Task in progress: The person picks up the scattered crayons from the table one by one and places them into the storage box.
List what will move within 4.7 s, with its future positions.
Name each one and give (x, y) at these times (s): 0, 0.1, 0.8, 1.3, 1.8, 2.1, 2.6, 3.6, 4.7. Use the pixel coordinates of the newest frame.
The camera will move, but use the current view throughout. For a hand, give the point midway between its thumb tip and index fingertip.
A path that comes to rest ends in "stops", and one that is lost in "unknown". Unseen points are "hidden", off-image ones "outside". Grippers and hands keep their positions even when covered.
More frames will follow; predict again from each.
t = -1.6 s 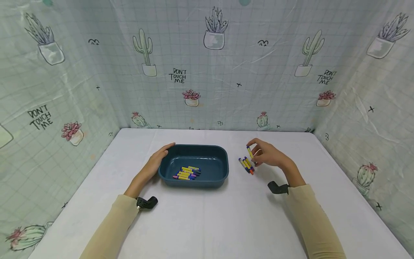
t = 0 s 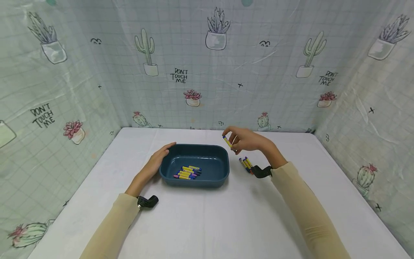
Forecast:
dark-tipped crayon with yellow wrapper: (228, 143) (226, 143) (207, 149) (198, 156) (193, 163) (193, 165) stops
right hand: (226, 143) (222, 143) (203, 148) (194, 157) (189, 163) (189, 165) (189, 165) (196, 159) (240, 152)

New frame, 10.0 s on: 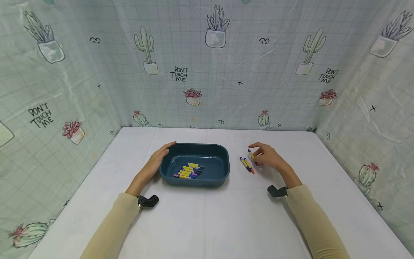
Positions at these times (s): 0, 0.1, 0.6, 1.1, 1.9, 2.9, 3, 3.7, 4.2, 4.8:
purple crayon with yellow wrapper: (253, 158) (253, 157) (253, 156) (251, 156) (244, 149) (211, 144) (210, 146) (196, 161) stops
right hand: (250, 154) (249, 153) (248, 154) (247, 154) (240, 148) (207, 144) (206, 146) (192, 159) (191, 163) (199, 154)

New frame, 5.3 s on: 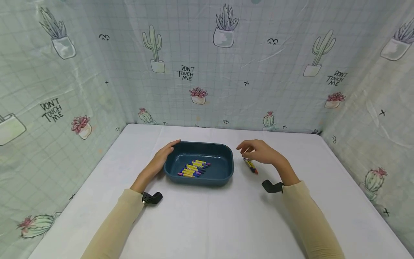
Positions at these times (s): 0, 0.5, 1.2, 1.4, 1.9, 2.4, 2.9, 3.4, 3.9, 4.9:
right hand: (238, 153) (256, 153) (257, 157) (256, 158) (256, 162) stops

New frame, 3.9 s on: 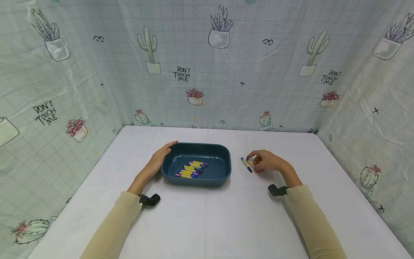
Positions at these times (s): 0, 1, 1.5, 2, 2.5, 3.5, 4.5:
orange crayon with yellow wrapper: (252, 164) (253, 163) (252, 162) (252, 161) (252, 161) (253, 158) (238, 144)
right hand: (249, 164) (250, 162) (250, 161) (250, 161) (249, 160) (250, 157) (234, 144)

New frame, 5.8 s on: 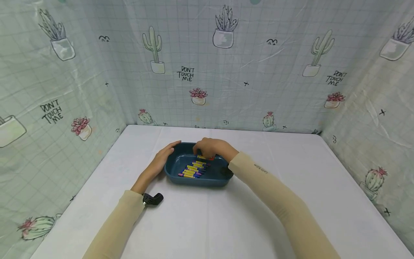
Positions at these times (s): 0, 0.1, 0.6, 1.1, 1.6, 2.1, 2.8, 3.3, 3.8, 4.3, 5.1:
right hand: (198, 156) (197, 156) (198, 157) (220, 149) (244, 157) (246, 160) (244, 162) (245, 163) (245, 161) (246, 160) (247, 156)

